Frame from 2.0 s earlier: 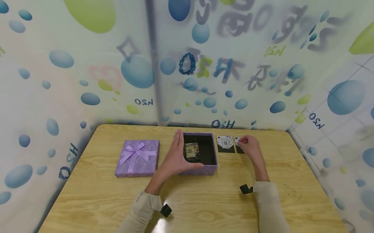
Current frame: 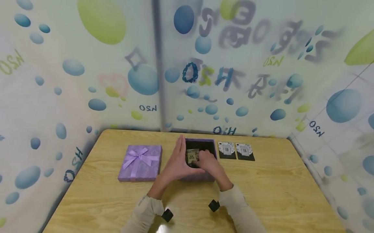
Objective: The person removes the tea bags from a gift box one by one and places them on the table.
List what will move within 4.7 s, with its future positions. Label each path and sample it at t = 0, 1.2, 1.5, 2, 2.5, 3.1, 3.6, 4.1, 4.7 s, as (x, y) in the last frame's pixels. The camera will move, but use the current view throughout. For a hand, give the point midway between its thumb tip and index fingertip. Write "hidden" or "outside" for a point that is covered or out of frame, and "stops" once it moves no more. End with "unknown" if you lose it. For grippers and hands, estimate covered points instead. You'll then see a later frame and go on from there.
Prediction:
right hand: (193, 164) (192, 163) (193, 163) (193, 160) (193, 159) (192, 155) (191, 157) (191, 157) (191, 151)

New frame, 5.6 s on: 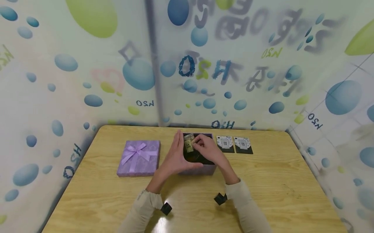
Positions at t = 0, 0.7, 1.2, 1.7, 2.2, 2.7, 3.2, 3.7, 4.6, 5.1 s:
tea bag with pale green label: (190, 144) (200, 142) (206, 141) (214, 142) (227, 136) (245, 134) (253, 137) (260, 141) (264, 144) (264, 144)
right hand: (190, 144) (200, 139) (207, 139) (215, 141) (228, 136) (245, 134) (253, 135) (263, 139) (267, 144) (264, 147)

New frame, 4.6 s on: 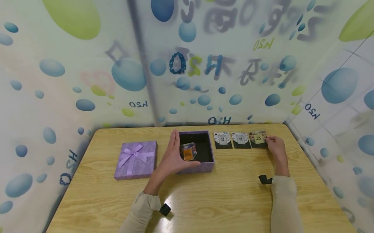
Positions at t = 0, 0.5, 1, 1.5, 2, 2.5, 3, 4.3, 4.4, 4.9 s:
right hand: (264, 138) (262, 141) (262, 142) (259, 139) (250, 137) (242, 135) (232, 135) (199, 141) (194, 142) (186, 148)

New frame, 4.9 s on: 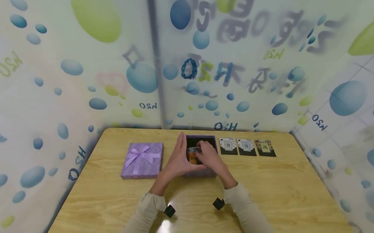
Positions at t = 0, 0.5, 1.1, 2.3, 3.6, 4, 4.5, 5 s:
tea bag with orange label: (193, 156) (194, 156) (193, 156) (192, 155) (192, 155) (192, 153) (197, 150) (208, 150)
right hand: (192, 151) (194, 151) (194, 154) (193, 153) (189, 151) (191, 149) (198, 146) (210, 144)

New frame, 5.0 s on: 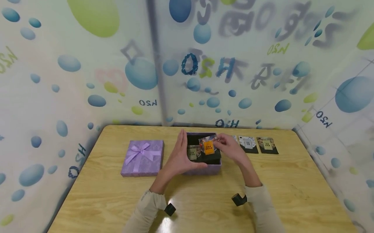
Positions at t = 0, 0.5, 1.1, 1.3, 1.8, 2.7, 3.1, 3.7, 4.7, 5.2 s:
tea bag with orange label: (209, 148) (217, 149) (229, 154) (232, 157) (234, 164) stops
right hand: (211, 142) (222, 146) (232, 148) (236, 151) (236, 158) (238, 162) (239, 161) (225, 148) (200, 145) (194, 148)

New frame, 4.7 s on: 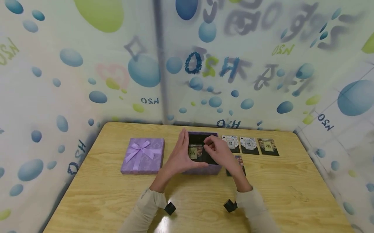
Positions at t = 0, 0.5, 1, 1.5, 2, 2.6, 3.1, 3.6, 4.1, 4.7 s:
right hand: (201, 144) (195, 148) (194, 160) (193, 159) (195, 155) (193, 152) (192, 150) stops

